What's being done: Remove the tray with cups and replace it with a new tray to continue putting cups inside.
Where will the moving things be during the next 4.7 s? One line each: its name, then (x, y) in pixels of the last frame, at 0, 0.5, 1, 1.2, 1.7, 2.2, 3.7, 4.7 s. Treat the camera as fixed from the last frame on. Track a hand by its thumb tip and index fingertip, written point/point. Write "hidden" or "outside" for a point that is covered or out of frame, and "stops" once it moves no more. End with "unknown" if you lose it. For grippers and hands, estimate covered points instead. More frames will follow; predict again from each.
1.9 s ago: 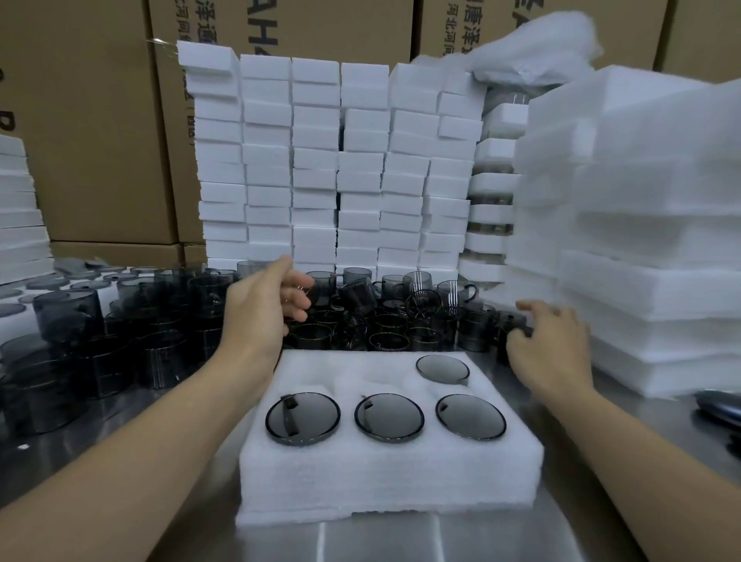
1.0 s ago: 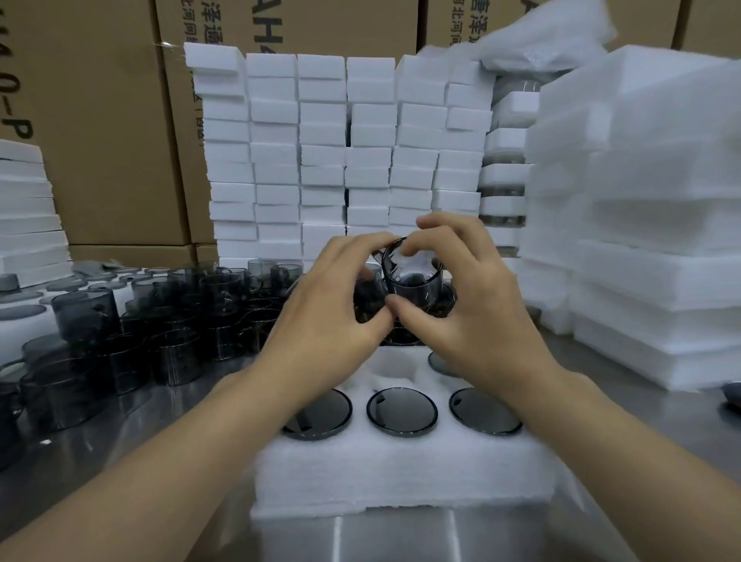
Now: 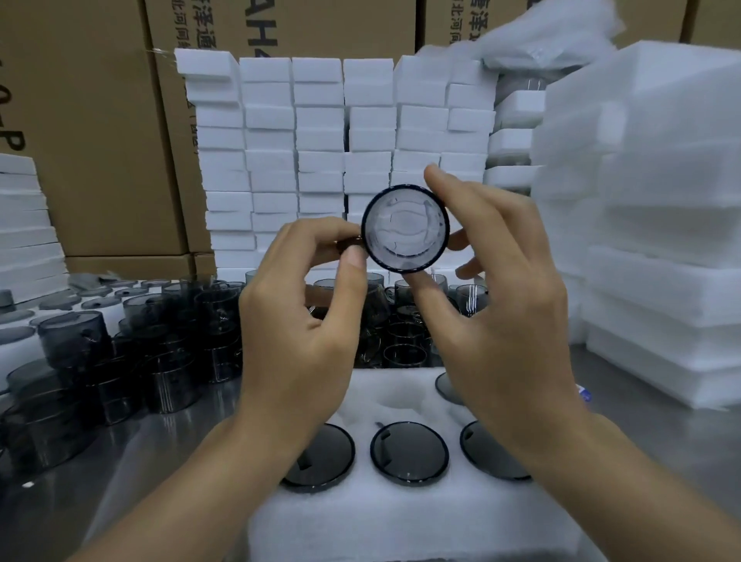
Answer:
smoky black glass cup: (405, 228) (391, 229) (379, 249) (377, 251) (395, 230) (378, 230) (409, 304) (402, 384)
left hand: (348, 252)/(362, 241) (334, 230)/(358, 240) (351, 282)/(365, 324) (348, 279)/(362, 318) (334, 251)/(385, 258) (348, 224)/(397, 242) (401, 286)/(399, 309) (418, 385)/(383, 381)
right hand: (422, 276)/(437, 187) (374, 296)/(417, 178) (361, 297)/(396, 211) (363, 300)/(396, 211) (364, 278)/(436, 232) (398, 221)/(342, 260) (445, 256)/(419, 323) (519, 315)/(502, 358)

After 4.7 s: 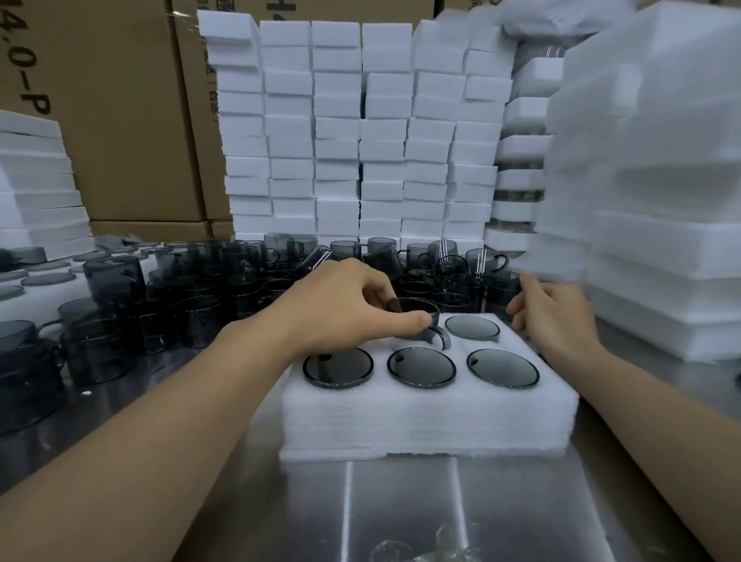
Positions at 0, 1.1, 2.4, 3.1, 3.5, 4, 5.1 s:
smoky black glass cup: hidden hidden (268, 292) (362, 227) (424, 214) (409, 193) (406, 207)
left hand: (431, 315)/(397, 320) (349, 263)/(358, 252) (280, 266)/(273, 255) (339, 210)/(320, 215) (407, 248)/(391, 214) (416, 240)/(393, 172) (408, 228)/(389, 174)
right hand: (526, 272)/(508, 313) (514, 274)/(503, 317) (502, 279)/(496, 322) (462, 204)/(465, 247) (431, 239)/(432, 194) (429, 225)/(437, 148) (410, 251)/(422, 195)

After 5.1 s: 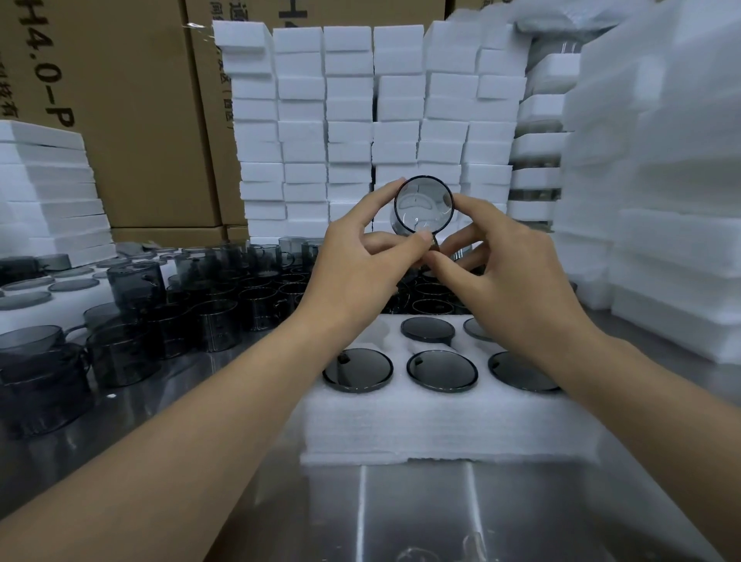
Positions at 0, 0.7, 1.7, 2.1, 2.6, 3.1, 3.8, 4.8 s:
smoky black glass cup: (423, 209) (407, 249) (425, 210) (420, 212) (433, 204) (438, 229) (442, 199) (432, 201)
left hand: (425, 230)/(405, 176) (408, 201)/(398, 230) (392, 190)/(411, 212) (412, 215)/(393, 196) (398, 198)/(399, 193) (405, 201)/(397, 190) (416, 192)/(400, 190) (408, 177)/(426, 198)
right hand: (428, 252)/(439, 196) (428, 228)/(436, 218) (466, 186)/(462, 199) (425, 222)/(458, 193) (466, 190)/(439, 207) (449, 190)/(445, 209) (457, 188)/(430, 210) (462, 182)/(409, 242)

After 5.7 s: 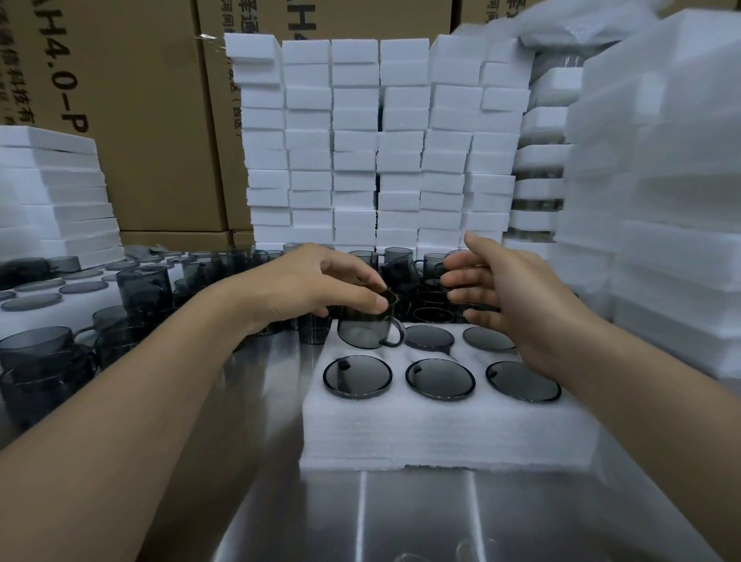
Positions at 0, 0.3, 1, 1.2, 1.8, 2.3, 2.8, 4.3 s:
smoky black glass cup: hidden hidden hidden hidden (546, 315) (535, 315) (549, 307) (415, 204)
left hand: (386, 305)/(388, 292) (374, 312)/(395, 300) (448, 334)/(437, 312) (455, 299)/(445, 269) (400, 279)/(395, 303) (406, 291)/(401, 315) (409, 291)/(403, 313) (422, 230)/(391, 158)
right hand: (466, 234)/(446, 263) (466, 235)/(445, 266) (481, 229)/(458, 258) (527, 222)/(507, 244) (539, 337)/(542, 292) (519, 318)/(542, 319) (529, 312)/(555, 314) (428, 264)/(441, 171)

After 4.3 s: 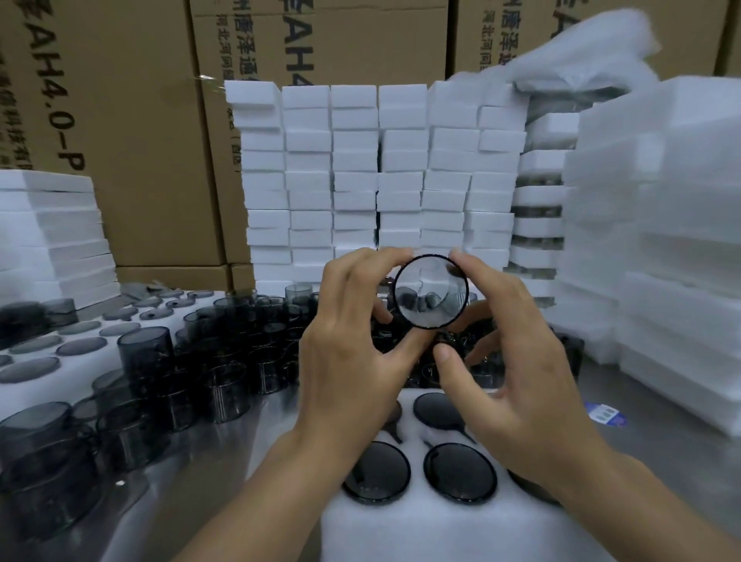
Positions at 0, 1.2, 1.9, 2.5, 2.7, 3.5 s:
smoky black glass cup: (430, 292) (444, 310) (437, 285) (440, 292) (436, 301) (506, 323)
left hand: (435, 314)/(405, 249) (427, 276)/(462, 325) (418, 273)/(455, 293) (413, 272)/(435, 275) (422, 273)/(440, 289) (416, 328)/(411, 335)
right hand: (443, 352)/(455, 261) (428, 344)/(451, 273) (456, 291)/(427, 301) (475, 279)/(418, 329) (469, 283)/(417, 342) (492, 315)/(492, 300)

